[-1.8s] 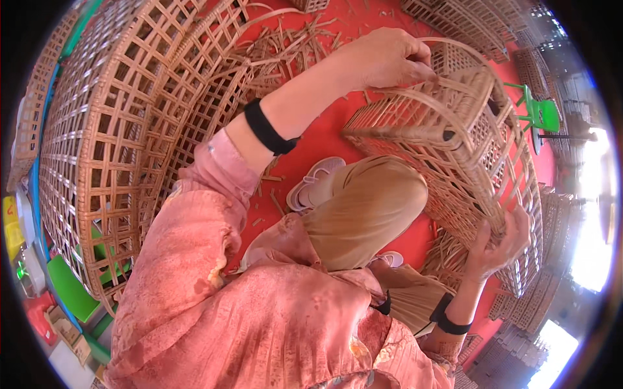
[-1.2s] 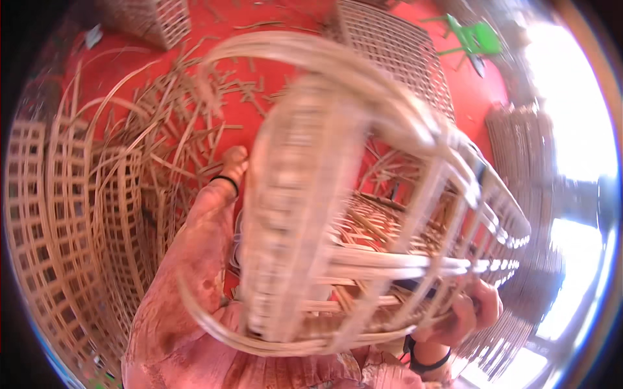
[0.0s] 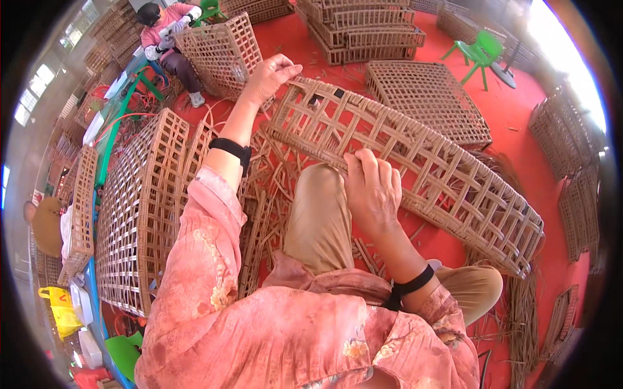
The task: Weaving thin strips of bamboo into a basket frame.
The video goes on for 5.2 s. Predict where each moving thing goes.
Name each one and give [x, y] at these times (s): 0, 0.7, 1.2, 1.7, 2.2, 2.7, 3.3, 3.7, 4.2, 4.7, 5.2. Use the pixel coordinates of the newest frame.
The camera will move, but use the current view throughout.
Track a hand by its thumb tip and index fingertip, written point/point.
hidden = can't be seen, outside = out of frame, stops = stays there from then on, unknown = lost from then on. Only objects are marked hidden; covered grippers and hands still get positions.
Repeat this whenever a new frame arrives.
woven bamboo basket frame: [404, 165] [405, 174] [404, 176] [408, 182] [415, 190] [417, 190] [327, 198] [303, 215] [326, 198] [483, 222] [483, 222]
thin bamboo strip: hidden hidden hidden hidden hidden hidden [511, 262] [511, 262] [523, 272] [577, 251] [558, 281]
left hand: [299, 68]/[295, 70] [356, 134]/[356, 112] [328, 133]/[325, 127] [295, 97]/[285, 96] [297, 88]/[290, 85] [274, 76]/[266, 70] [231, 71]/[228, 63] [225, 64]/[219, 59] [235, 66]/[229, 60] [555, 250]/[574, 168] [502, 219]/[500, 211]
right hand: [353, 169]/[355, 154] [391, 192]/[415, 162] [390, 205]/[402, 184] [460, 254]/[481, 239] [474, 245]/[506, 228] [529, 248]/[535, 237] [458, 313]/[449, 313] [439, 294]/[439, 296] [493, 271]/[491, 269] [592, 254]/[596, 245] [570, 295]/[575, 280]

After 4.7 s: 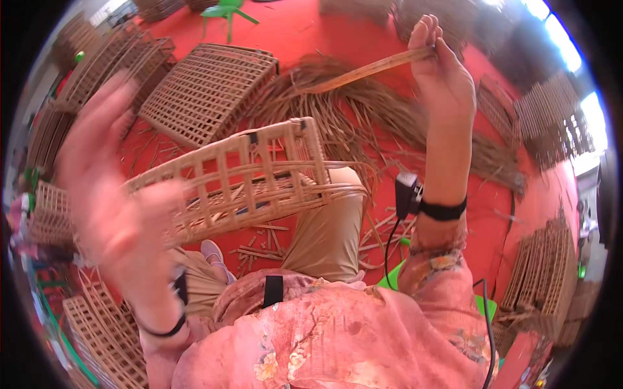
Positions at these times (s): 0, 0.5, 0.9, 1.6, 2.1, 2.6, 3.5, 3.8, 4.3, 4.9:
woven bamboo basket frame: [229, 183] [229, 183] [229, 183] [229, 183] [193, 202] [191, 204] [186, 205] [186, 203] [188, 207] [186, 210]
thin bamboo strip: [380, 66] [297, 189] [267, 276] [303, 192] [272, 189] [260, 185] [226, 209] [223, 212] [217, 212] [196, 214]
left hand: [177, 209]/[110, 98] [155, 226]/[152, 218] [183, 252]/[183, 250] [280, 186]/[273, 186] [274, 150]/[278, 141] [245, 158]/[249, 152] [237, 170]/[233, 165] [242, 164]/[234, 165] [212, 171]/[206, 171] [201, 181]/[195, 173]
right hand: [435, 39]/[431, 25] [447, 108]/[435, 87] [422, 114]/[414, 108] [352, 173]/[354, 169] [319, 145]/[326, 142] [336, 138]/[340, 137] [329, 139]/[333, 139] [329, 138]/[332, 137] [341, 135]/[343, 134] [327, 138]/[326, 123]

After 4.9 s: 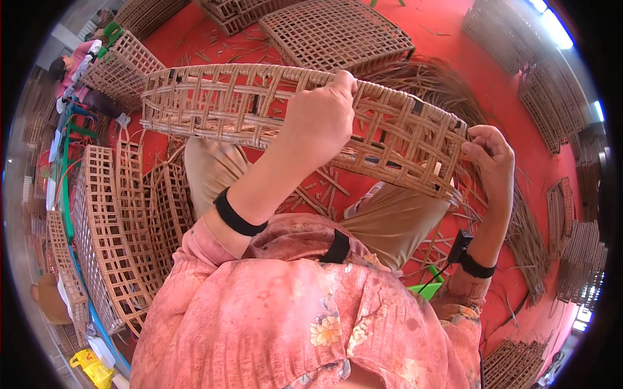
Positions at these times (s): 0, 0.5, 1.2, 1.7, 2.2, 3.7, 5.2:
woven bamboo basket frame: [297, 119] [303, 123] [299, 120] [287, 116] [287, 116] [272, 116] [242, 113]
thin bamboo strip: [419, 123] [403, 119] [383, 115] [260, 76] [260, 89] [266, 90] [236, 88]
left hand: [347, 102]/[345, 92] [316, 88]/[315, 81] [292, 87]/[294, 79] [193, 61]/[187, 56] [206, 69]/[205, 62] [228, 86]/[224, 83] [192, 86]/[193, 84]
right hand: [465, 145]/[469, 133] [474, 150]/[475, 149] [462, 142]/[464, 143] [410, 99]/[418, 81] [318, 114]/[321, 111] [296, 100]/[307, 101] [273, 87]/[290, 90]

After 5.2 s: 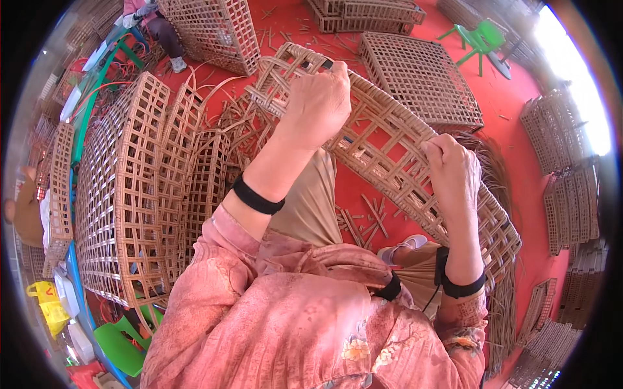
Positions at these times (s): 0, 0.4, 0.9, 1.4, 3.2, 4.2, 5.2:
woven bamboo basket frame: [385, 146] [386, 140] [356, 128] [367, 131] [353, 124] [349, 116] [339, 116]
thin bamboo strip: [389, 119] [380, 110] [281, 26] [355, 96] [326, 81] [325, 71] [314, 69]
left hand: [339, 84]/[337, 82] [325, 64]/[319, 53] outside [325, 70]/[323, 65] [295, 64]/[287, 63] [296, 62]/[300, 54] [284, 53]/[285, 51]
right hand: [427, 142]/[433, 150] [426, 147]/[436, 138] [308, 32]/[308, 21] [380, 109]/[387, 119] [352, 86]/[361, 94] [348, 78]/[358, 87] [334, 75]/[346, 83]

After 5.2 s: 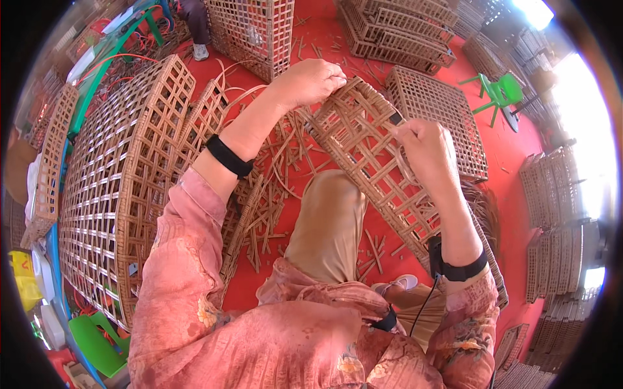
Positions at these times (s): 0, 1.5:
woven bamboo basket frame: [394, 175] [456, 195]
thin bamboo strip: [370, 112] [426, 133]
left hand: [341, 83]/[339, 79] [399, 96]/[385, 105]
right hand: [395, 128]/[399, 136] [467, 236]/[457, 238]

